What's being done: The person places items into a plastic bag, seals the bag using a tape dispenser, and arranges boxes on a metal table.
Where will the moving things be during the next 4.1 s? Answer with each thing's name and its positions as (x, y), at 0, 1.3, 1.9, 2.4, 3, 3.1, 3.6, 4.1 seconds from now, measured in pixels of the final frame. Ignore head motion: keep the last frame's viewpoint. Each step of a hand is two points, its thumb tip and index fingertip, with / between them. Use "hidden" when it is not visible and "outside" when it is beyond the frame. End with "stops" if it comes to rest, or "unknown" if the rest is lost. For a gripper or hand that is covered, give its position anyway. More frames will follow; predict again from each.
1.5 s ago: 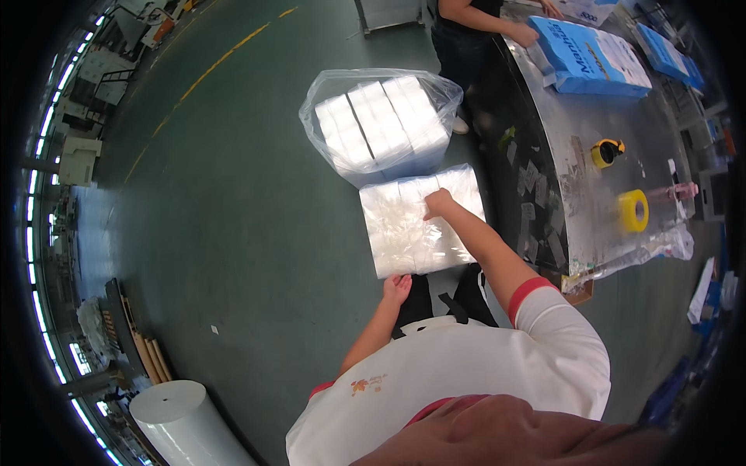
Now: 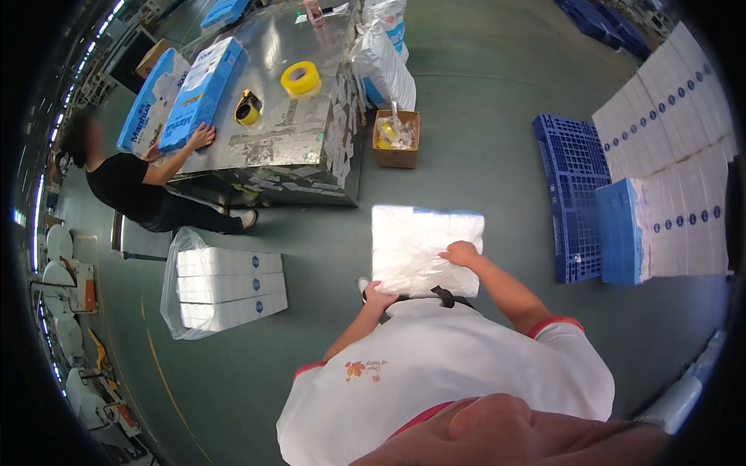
sealed plastic-wrapped bundle of tissue packs: (425, 250) (533, 232) stops
clear plastic bag of tissue packs: (224, 288) (224, 288) (224, 288) (214, 285) (228, 282) (232, 287) (303, 307) (309, 311)
left hand: (383, 280)/(390, 278) (340, 338)/(338, 337) (184, 322)/(180, 342) (229, 348)/(231, 348) (258, 301)/(260, 304) (266, 299)/(266, 300) (335, 284)/(329, 286) (303, 309)/(303, 305)
right hand: (440, 255)/(452, 256) (520, 251)/(520, 253) (310, 277)/(311, 276) (377, 281)/(378, 283) (372, 302)/(369, 304) (392, 301)/(388, 302) (382, 310)/(388, 290) (360, 274)/(361, 266)

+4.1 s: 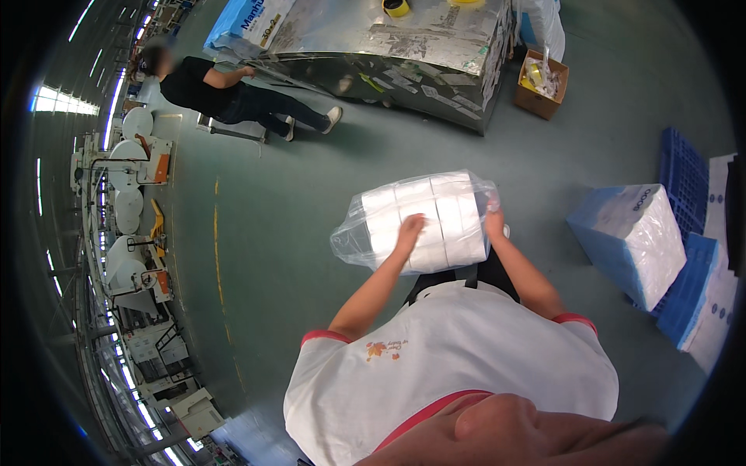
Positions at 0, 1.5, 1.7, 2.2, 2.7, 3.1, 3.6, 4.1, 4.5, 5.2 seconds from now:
clear plastic bag of tissue packs: (420, 224) (492, 217) (530, 208) (586, 163) (594, 138) (600, 141) (602, 141) (604, 143) (601, 140) (591, 144)
left hand: (423, 221)/(422, 216) (402, 198)/(402, 203) (430, 175)/(430, 181) (507, 88)/(512, 86) (534, 61)/(534, 68) (523, 74)/(523, 76) (544, 135)/(543, 141) (572, 104)/(574, 95) (583, 159)/(592, 146) (573, 113)/(571, 116)
right hand: (487, 205)/(490, 196) (568, 256)/(566, 257) (597, 253)/(595, 255) (642, 213)/(642, 207) (661, 181)/(651, 180) (674, 188)/(674, 192) (648, 206)/(641, 208) (633, 149)/(633, 144) (618, 137)/(616, 140) (601, 172)/(592, 177)

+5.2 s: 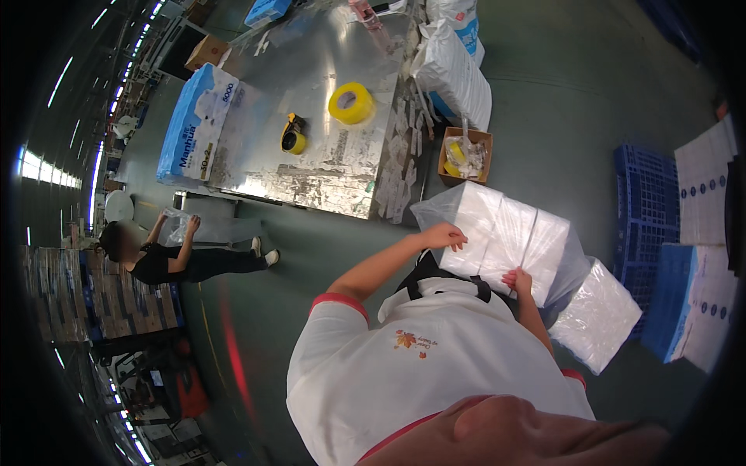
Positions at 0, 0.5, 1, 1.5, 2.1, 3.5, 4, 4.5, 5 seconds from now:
yellow and black tape dispenser: (294, 134) (294, 136) (334, 147) (405, 206) (472, 247) (541, 279) (543, 262) (496, 345) (501, 309)
left hand: (461, 238)/(464, 237) (289, 149)/(277, 146) (327, 160)/(333, 161) (390, 220)/(404, 223) (484, 215)/(484, 224) (537, 192)/(537, 180) (506, 278)/(514, 272) (504, 271)/(519, 263) (491, 272)/(510, 263)
right hand: (518, 265)/(509, 272) (527, 281)/(516, 287) (470, 270)/(468, 279) (407, 226)/(398, 206) (459, 266)/(468, 263) (535, 285)/(524, 294) (538, 270)/(527, 274) (490, 350)/(479, 356) (495, 309)/(491, 321)

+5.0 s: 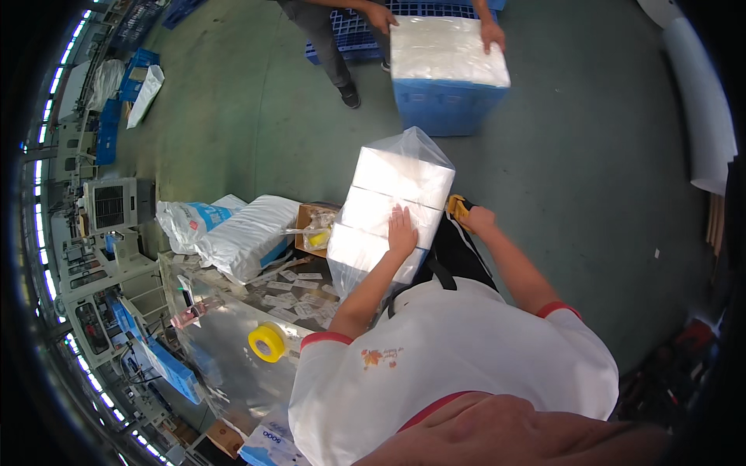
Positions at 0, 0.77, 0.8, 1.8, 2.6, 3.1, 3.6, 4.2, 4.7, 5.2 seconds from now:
clear plastic bag of tissue packs: (390, 216) (384, 210) (384, 210) (383, 210) (389, 216) (391, 212) (395, 199) (393, 206) stops
yellow and black tape dispenser: (459, 210) (424, 243) (424, 245) (389, 235) (450, 245) (385, 245) (376, 199) (368, 247) (352, 264) (349, 217)
left hand: (417, 229)/(406, 208) (390, 213)/(393, 211) (378, 210)/(380, 208) (423, 267)/(421, 253) (392, 276)/(388, 256) (365, 286)/(360, 287) (390, 217)/(384, 219) (352, 280)/(340, 279) (350, 284)/(352, 282) (353, 272)/(356, 270)
right hand: (459, 217)/(474, 218) (439, 261)/(452, 257) (435, 260)/(449, 259) (390, 235)/(407, 244) (448, 253)/(462, 253) (394, 267)/(407, 255) (390, 212)/(398, 206) (390, 243)/(385, 228) (361, 264)/(366, 242) (350, 220)/(357, 201)

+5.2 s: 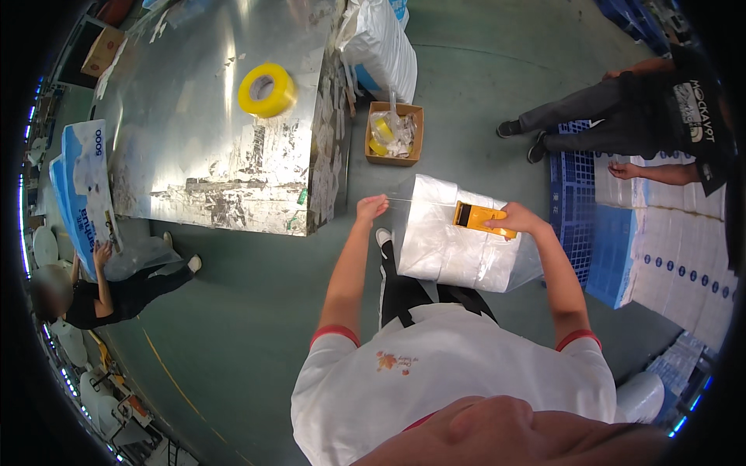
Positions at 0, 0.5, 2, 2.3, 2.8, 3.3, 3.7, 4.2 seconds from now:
clear plastic bag of tissue packs: (459, 233) (470, 236) (465, 238) (460, 236) (460, 236) (465, 234) (473, 238) (438, 166)
yellow and black tape dispenser: (484, 219) (501, 216) (542, 251) (522, 273) (487, 253) (483, 255) (564, 275) (510, 265)
left hand: (384, 197)/(385, 198) (414, 207)/(404, 202) (492, 255)/(490, 242) (497, 252)/(499, 250) (372, 223)/(373, 223) (425, 228)/(397, 220) (423, 229)/(395, 222) (421, 298)/(405, 290)
right hand: (487, 225)/(498, 226) (500, 215)/(508, 221) (544, 263)/(548, 259) (528, 288)/(530, 278) (491, 254)/(501, 258) (482, 256)/(493, 261) (564, 275)/(568, 280) (505, 265)/(511, 263)

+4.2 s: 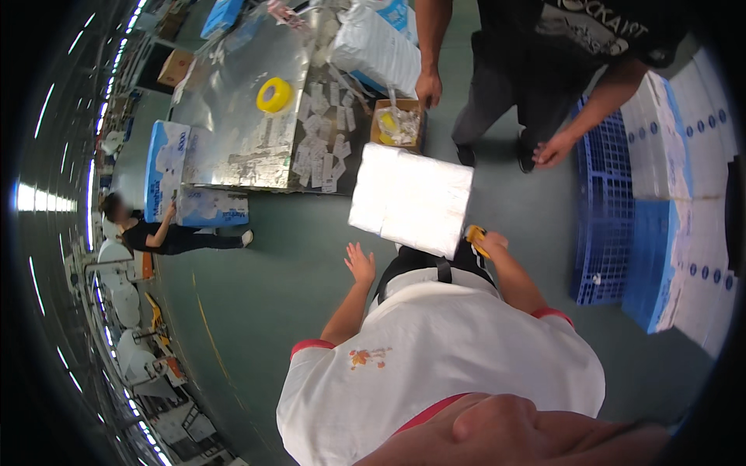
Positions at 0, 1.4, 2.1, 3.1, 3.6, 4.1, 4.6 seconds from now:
yellow and black tape dispenser: (478, 240) (257, 172) (265, 153) stops
blue Manhua tissue pack: (223, 16) (223, 16) (223, 16) (223, 16) (210, 71) (201, 80) (208, 113)
left hand: (372, 254)/(357, 243) (302, 285)/(307, 286) (232, 206)/(235, 205) (211, 170)/(206, 172) (211, 174)/(206, 177) (212, 174)/(206, 176) (205, 177)/(204, 176)
right hand: (475, 241)/(487, 242) (264, 182)/(278, 174) (241, 147)/(248, 139) (224, 101)/(230, 90) (225, 86)/(232, 82) (217, 101)/(222, 101) (221, 160)/(225, 157)

